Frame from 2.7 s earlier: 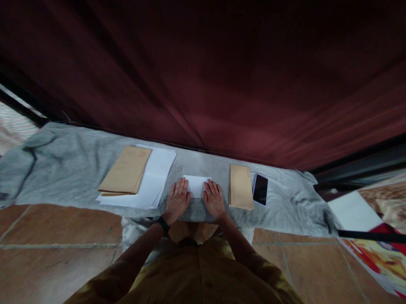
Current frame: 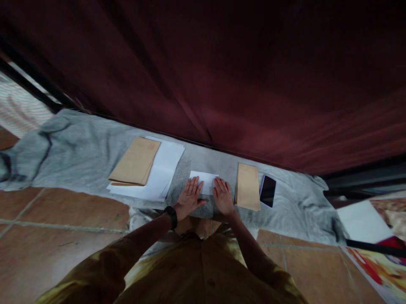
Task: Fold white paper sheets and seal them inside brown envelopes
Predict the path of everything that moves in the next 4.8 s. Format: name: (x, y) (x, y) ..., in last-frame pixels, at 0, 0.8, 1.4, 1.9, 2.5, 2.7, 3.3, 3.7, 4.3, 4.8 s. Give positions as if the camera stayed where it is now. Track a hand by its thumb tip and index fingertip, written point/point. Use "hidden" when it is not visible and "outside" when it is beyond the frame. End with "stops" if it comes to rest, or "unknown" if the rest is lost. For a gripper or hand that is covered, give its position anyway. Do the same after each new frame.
left hand: (206, 201)/(203, 183) (196, 188)/(196, 175) (203, 202)/(206, 189) (198, 204)/(199, 189) (204, 205)/(205, 189) (200, 206)/(200, 190) (208, 207)/(210, 193) (196, 205)/(196, 191) stops
right hand: (215, 190)/(214, 180) (213, 189)/(214, 179) (213, 188)/(214, 179) (208, 201)/(209, 190) (213, 203)/(213, 192) (213, 204)/(212, 194) (213, 205)/(213, 194) (214, 205)/(213, 194) (214, 186)/(213, 177) (217, 177)/(214, 176)

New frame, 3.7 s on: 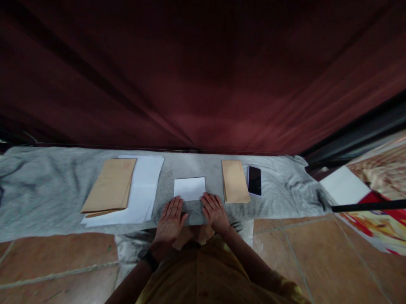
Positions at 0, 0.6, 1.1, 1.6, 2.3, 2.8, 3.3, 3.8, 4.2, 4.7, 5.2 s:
left hand: (186, 214)/(184, 200) (186, 215)/(184, 199) (185, 214)/(183, 200) (186, 197)/(189, 197) (179, 191)/(180, 187) (194, 216)/(193, 201) (192, 216)/(192, 202) (187, 219)/(185, 205) (192, 199)/(190, 187) (191, 200)/(187, 188) (187, 205)/(187, 192)
right hand: (204, 209)/(201, 198) (201, 190)/(199, 181) (203, 180)/(199, 181) (183, 216)/(180, 207) (205, 190)/(207, 193) unknown

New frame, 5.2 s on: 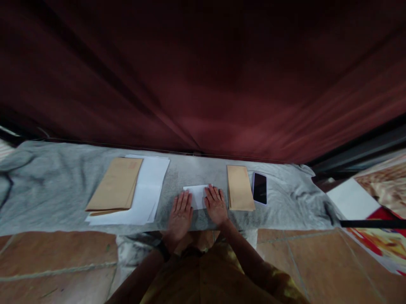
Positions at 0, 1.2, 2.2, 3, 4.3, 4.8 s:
left hand: (192, 209)/(192, 196) (192, 206)/(193, 192) (194, 219)/(196, 205) (128, 201)/(122, 191) unknown
right hand: (207, 199)/(205, 189) (208, 200)/(206, 190) (209, 205)/(208, 194) (210, 205)/(208, 195) (212, 192)/(211, 194) (218, 196)/(216, 194)

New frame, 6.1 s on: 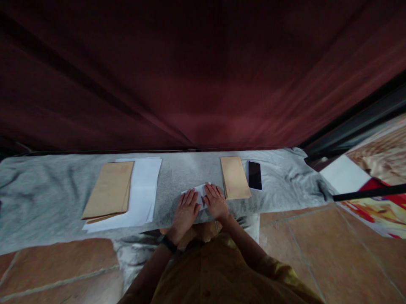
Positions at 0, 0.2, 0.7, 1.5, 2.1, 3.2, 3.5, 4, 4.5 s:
left hand: (198, 205)/(198, 194) (204, 209)/(202, 194) (190, 214)/(187, 198) (194, 226)/(199, 218) (196, 232)/(200, 218) (198, 227)/(196, 210) (199, 223)/(199, 208) (190, 217)/(199, 204) (192, 217)/(201, 204)
right hand: (205, 198)/(204, 187) (206, 199)/(204, 188) (207, 200)/(205, 189) (186, 214)/(180, 209) (184, 205)/(180, 198) (216, 215)/(214, 201) (214, 217)/(210, 204) (211, 212)/(206, 201) (211, 211)/(205, 201)

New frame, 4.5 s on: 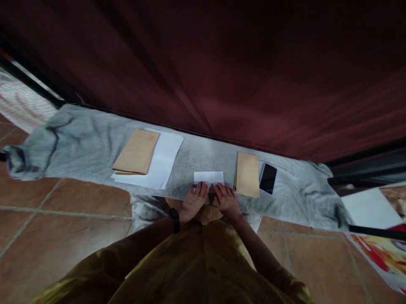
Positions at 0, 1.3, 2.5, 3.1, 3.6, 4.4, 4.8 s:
folded white paper sheet: (209, 182) (207, 179) (207, 184) (205, 188) stops
left hand: (199, 196)/(209, 188) (190, 185)/(197, 179) (188, 182)/(197, 179) (192, 184)/(205, 181) (190, 195)/(204, 195) (190, 195)/(204, 195) (185, 193)/(199, 191)
right hand: (217, 197)/(214, 187) (222, 190)/(215, 183) (220, 188)/(219, 185) (222, 192)/(214, 184) stops

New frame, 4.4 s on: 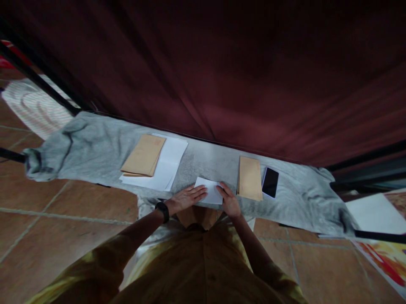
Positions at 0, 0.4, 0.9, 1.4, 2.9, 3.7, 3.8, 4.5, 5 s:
folded white paper sheet: (209, 191) (209, 192) (212, 187) (212, 183) stops
left hand: (194, 198)/(207, 198) (189, 196)/(202, 193) (194, 194)/(206, 188) (214, 191)/(218, 182) (205, 192)/(212, 184) (208, 195)/(211, 183) stops
right hand: (224, 198)/(215, 188) (223, 198)/(215, 188) (223, 199)/(214, 189) (220, 200)/(214, 190) (222, 197)/(217, 185) (220, 192)/(222, 182) (230, 191)/(233, 181) (249, 195)/(259, 191) (232, 195)/(233, 183)

